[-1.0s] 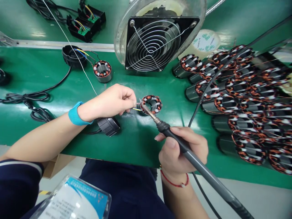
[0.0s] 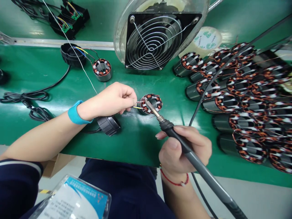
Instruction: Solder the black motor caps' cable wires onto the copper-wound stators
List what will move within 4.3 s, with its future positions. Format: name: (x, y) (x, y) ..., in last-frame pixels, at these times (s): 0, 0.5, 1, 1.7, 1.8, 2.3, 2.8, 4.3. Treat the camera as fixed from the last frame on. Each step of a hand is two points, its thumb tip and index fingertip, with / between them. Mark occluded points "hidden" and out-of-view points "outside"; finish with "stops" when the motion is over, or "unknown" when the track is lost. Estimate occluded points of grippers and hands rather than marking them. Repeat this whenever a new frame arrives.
soldering iron: (189, 153) (198, 135) (164, 116) (170, 116) (172, 116) (162, 114) (189, 141) (187, 147)
solder wire: (86, 73) (83, 69) (80, 66) (82, 63) (87, 61) (83, 63) (87, 64) (89, 66)
left hand: (133, 105)/(133, 108) (133, 104)/(134, 107) (132, 103)/(133, 107) (141, 110)/(140, 112) (141, 108)/(140, 111) (134, 103)/(132, 110) (132, 104)/(131, 110) (134, 103)/(132, 108)
right hand: (165, 136)/(172, 128) (169, 114)/(178, 93) (144, 110)/(151, 89) (145, 110)/(160, 91) (146, 109)/(161, 92) (144, 107)/(149, 90) (164, 123)/(176, 103) (162, 132)/(179, 116)

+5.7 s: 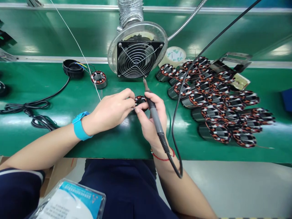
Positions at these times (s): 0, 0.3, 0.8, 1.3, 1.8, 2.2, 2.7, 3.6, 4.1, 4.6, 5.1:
soldering iron: (155, 116) (150, 116) (150, 111) (174, 146) (171, 146) (170, 145) (172, 145) (153, 109) (150, 114) (151, 112) (150, 115)
copper-wound stator: (141, 102) (137, 103) (139, 101) (141, 102) (141, 102) (141, 102) (141, 102) (138, 102) (139, 116) stops
black motor cap with cable: hidden hidden (111, 123) (112, 125) (112, 125) (112, 125) (113, 125) (109, 122) (109, 116) (114, 116) (110, 115)
solder wire: (91, 73) (89, 74) (90, 74) (94, 79) (95, 79) (95, 80) (96, 80) (83, 71) (85, 59) (90, 59) (85, 56)
left hand: (133, 106)/(133, 109) (129, 103)/(130, 108) (129, 103)/(129, 107) (132, 105)/(129, 109) (132, 104)/(130, 108) (132, 105)/(130, 108) (132, 105)/(130, 108) (125, 100)/(127, 100) (129, 103)/(124, 107) (139, 105)/(134, 108) (130, 105)/(125, 106)
right hand: (138, 108)/(145, 94) (142, 114)/(137, 96) (140, 104)/(142, 89) (153, 131)/(161, 124) (150, 133)/(156, 127) (151, 132)/(156, 127) (152, 132)/(158, 125) (142, 103)/(138, 92) (140, 108)/(139, 97) (144, 107)/(142, 94) (142, 111)/(141, 98)

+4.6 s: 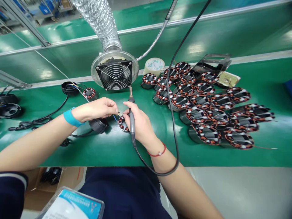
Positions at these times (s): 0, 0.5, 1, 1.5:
black motor cap with cable: (98, 125) (94, 124) (95, 125) (92, 127)
solder wire: (73, 84) (68, 83) (71, 84) (67, 88)
left hand: (120, 113)/(116, 117) (113, 114)/(108, 115) (119, 118)/(114, 119) (116, 124)/(109, 123)

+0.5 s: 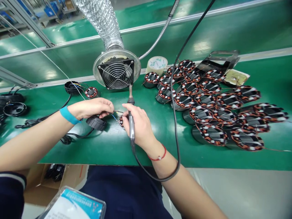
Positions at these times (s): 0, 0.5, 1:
left hand: (114, 113)/(110, 114) (121, 117)/(115, 118) (118, 123)/(111, 122)

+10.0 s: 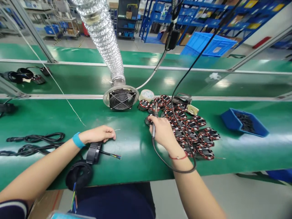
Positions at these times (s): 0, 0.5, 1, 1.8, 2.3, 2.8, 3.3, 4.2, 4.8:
soldering iron: (154, 123) (132, 131) (133, 131) (132, 131) (141, 130) (146, 132) (140, 129) (142, 130) (144, 132)
solder wire: (75, 113) (78, 109) (87, 106) (88, 110) (100, 111) (88, 105) (87, 102) (93, 106) (94, 103)
copper-wound stator: (150, 121) (126, 131) (128, 130) (128, 130) (134, 127) (133, 128) (129, 127) (131, 126) (133, 127)
black motor cap with cable: (94, 153) (94, 153) (94, 153) (94, 153) (102, 148) (104, 137) (105, 138) (110, 141) (109, 142)
left hand: (118, 135)/(115, 140) (120, 127)/(119, 131) (122, 129)/(115, 133) (125, 136)/(121, 140) (120, 164)/(117, 166) (121, 131)/(118, 133) (120, 133)/(118, 135) (128, 130)/(118, 138) (127, 130)/(125, 132)
right hand: (151, 125)/(147, 119) (126, 137)/(124, 124) (125, 137)/(126, 122) (124, 136)/(126, 121) (138, 137)/(135, 119) (137, 127)/(139, 118) (126, 126)/(132, 116) (128, 128)/(136, 119) (135, 127)/(138, 119)

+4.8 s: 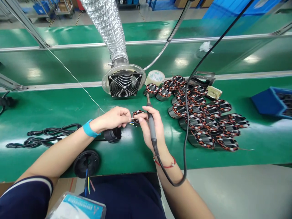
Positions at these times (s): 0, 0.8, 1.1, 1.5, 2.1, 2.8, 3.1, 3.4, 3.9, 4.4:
soldering iron: (151, 123) (168, 138) (167, 138) (168, 138) (162, 130) (143, 122) (149, 121) (150, 120) (146, 122) (153, 125)
solder wire: (87, 92) (91, 98) (92, 99) (92, 100) (92, 99) (88, 100) (93, 93) (93, 97) (93, 98) (94, 100)
left hand: (131, 121)/(129, 123) (127, 117)/(127, 118) (128, 116)/(128, 118) (128, 116)/(127, 118) (128, 115)/(128, 118) (126, 115)/(128, 116) (130, 114)/(129, 116) (131, 118)/(131, 120) (128, 116)/(128, 119) (128, 116)/(127, 119)
right hand: (140, 118)/(143, 108) (152, 129)/(151, 125) (151, 130)/(150, 125) (152, 130)/(152, 125) (148, 122)/(150, 108) (132, 119)/(132, 108) (134, 117)/(139, 105) (135, 117)/(141, 105) (137, 120)/(138, 108) (141, 122)/(144, 108)

